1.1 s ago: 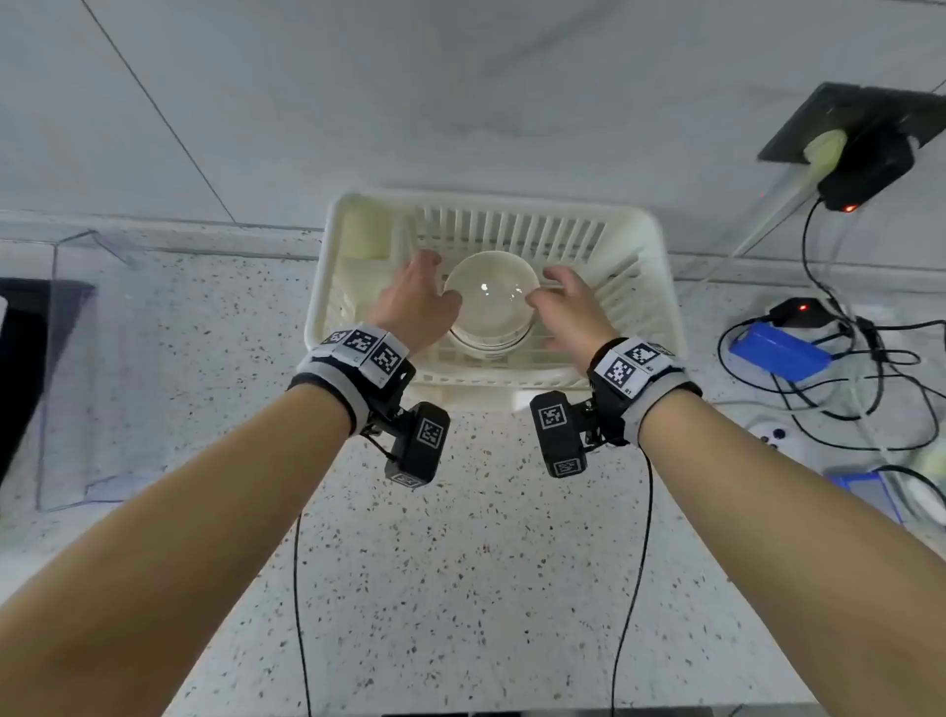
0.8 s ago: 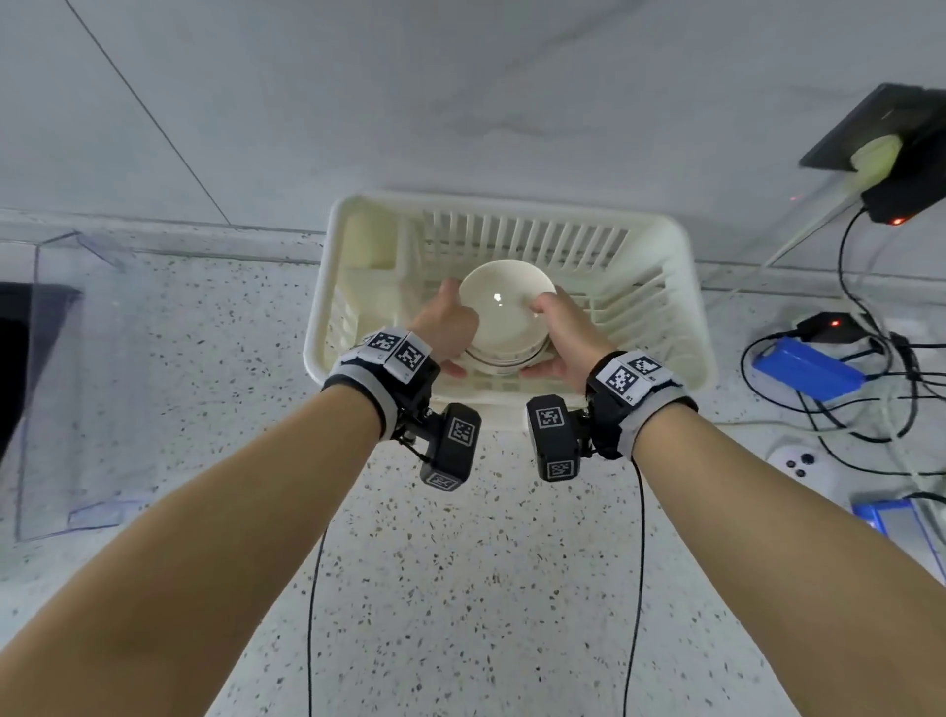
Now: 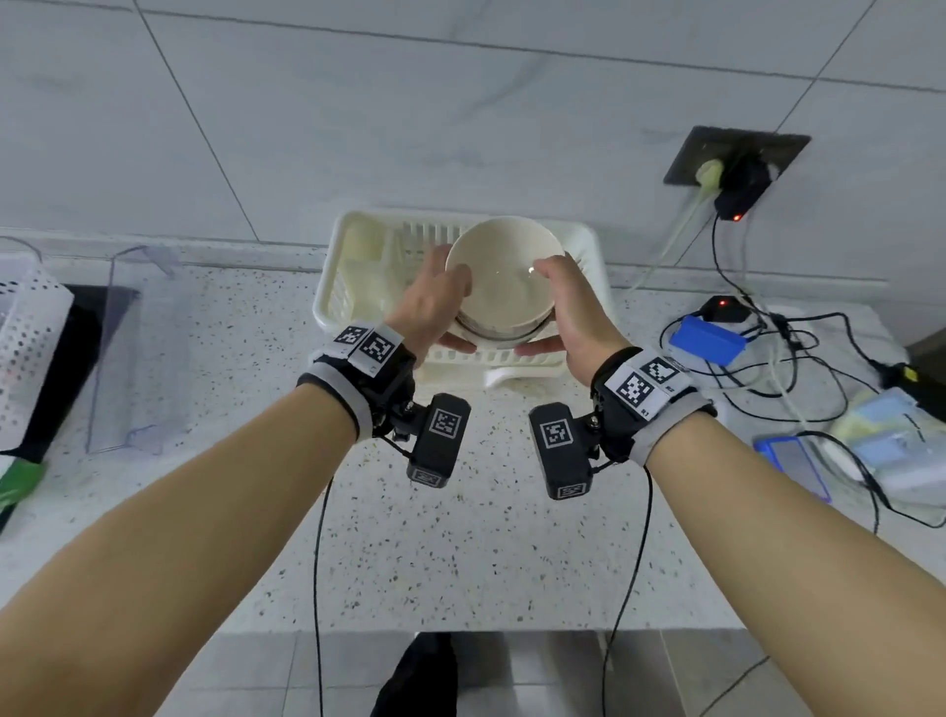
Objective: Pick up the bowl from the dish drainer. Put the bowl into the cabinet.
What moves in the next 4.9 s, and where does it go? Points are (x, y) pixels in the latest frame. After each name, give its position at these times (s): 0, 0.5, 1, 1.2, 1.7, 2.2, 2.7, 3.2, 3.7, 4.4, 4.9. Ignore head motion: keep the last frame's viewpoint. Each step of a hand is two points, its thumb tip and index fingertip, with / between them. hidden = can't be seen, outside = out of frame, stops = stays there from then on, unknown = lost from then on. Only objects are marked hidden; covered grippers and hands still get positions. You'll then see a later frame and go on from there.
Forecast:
stack of cream ceramic bowls: (506, 279) (557, 508) (492, 654) outside outside (486, 579) (486, 540) (483, 547) (484, 543) stops
left hand: (463, 289)/(464, 255) (497, 515)/(488, 463) (441, 659)/(448, 595) outside/(421, 667) outside/(457, 687) (467, 579)/(463, 570) (469, 538)/(470, 536) (454, 545)/(450, 521) (483, 564)/(473, 523) (481, 554)/(472, 515) (481, 553)/(472, 513)
right hand: (536, 265)/(524, 264) (616, 502)/(590, 466) (533, 668)/(524, 609) outside/(494, 674) outside/(504, 703) (501, 579)/(496, 569) (499, 528)/(500, 522) (498, 551)/(516, 516) (480, 557)/(508, 510) (481, 550)/(506, 510) (484, 549)/(503, 516)

